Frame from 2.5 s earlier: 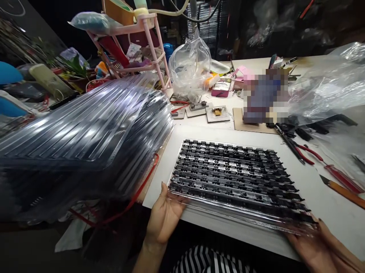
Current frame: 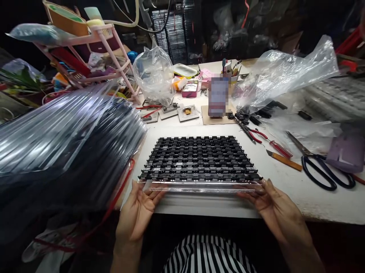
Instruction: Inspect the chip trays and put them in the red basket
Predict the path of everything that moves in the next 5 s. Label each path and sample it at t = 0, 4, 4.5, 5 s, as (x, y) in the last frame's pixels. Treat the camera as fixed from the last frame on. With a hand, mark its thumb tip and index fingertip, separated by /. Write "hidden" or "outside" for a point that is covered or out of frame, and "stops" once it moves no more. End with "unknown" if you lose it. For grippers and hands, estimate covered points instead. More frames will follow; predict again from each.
tray of black chip strips: (198, 162) (152, 158) stops

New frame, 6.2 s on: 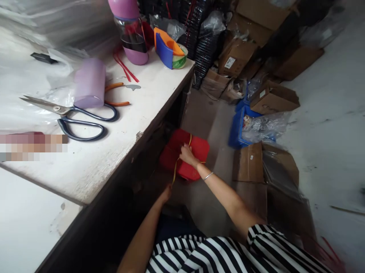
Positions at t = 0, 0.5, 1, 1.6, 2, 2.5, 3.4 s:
tray of black chip strips: outside outside outside outside (41, 188) (52, 188) (45, 194)
right hand: (139, 149)/(140, 143) (180, 154)/(181, 152) (149, 159)/(147, 156) outside outside unknown

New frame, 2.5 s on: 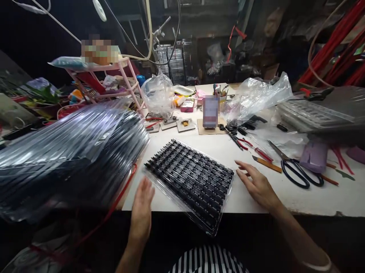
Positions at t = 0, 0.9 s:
left hand: (113, 181)/(106, 171) (139, 151)/(136, 139)
right hand: (198, 171)/(194, 162) (170, 247)/(158, 217)

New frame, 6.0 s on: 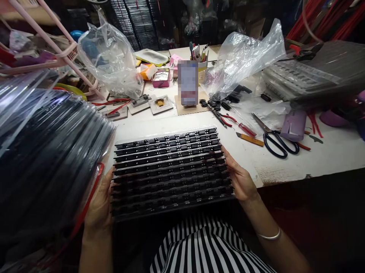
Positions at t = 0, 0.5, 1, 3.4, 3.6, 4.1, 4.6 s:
tray of black chip strips: (170, 173) (175, 169) (175, 161) (181, 167) stops
clear ribbed plastic tray: (26, 114) (26, 114) (26, 114) (132, 181) (173, 162) (181, 159) (180, 162)

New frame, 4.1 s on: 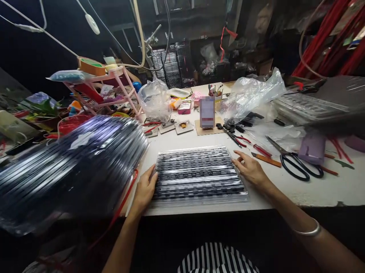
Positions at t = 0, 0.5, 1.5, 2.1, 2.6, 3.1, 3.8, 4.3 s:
tray of black chip strips: (198, 177) (198, 177) (198, 177) (194, 173) (203, 201) (212, 178) (195, 175) (196, 177)
clear ribbed plastic tray: (198, 174) (197, 177) (197, 174) (194, 173) (203, 200) (210, 178) (196, 178) (196, 180)
left hand: (120, 171)/(119, 162) (145, 169)/(139, 156) (152, 168)/(144, 153) (138, 172)/(131, 159) (107, 217)/(122, 195) (103, 182)/(108, 176) (121, 175)/(120, 165) (131, 167)/(135, 158)
right hand: (195, 156)/(195, 149) (175, 159)/(168, 151) (164, 172)/(161, 156) (169, 169)/(169, 153) (224, 205)/(204, 189) unknown

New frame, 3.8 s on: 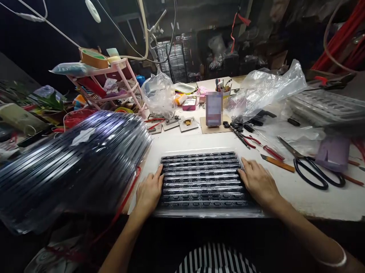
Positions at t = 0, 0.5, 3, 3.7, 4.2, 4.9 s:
clear ribbed plastic tray: (202, 179) (203, 178) (291, 152) (309, 147) (214, 141) (203, 174)
left hand: (122, 175)/(122, 164) (134, 167)/(137, 157) (117, 184)/(118, 173) unknown
right hand: (202, 168)/(200, 158) (170, 160)/(166, 161) (293, 202)/(296, 184) (325, 187)/(319, 167) (251, 151)/(238, 142) (214, 184)/(212, 170)

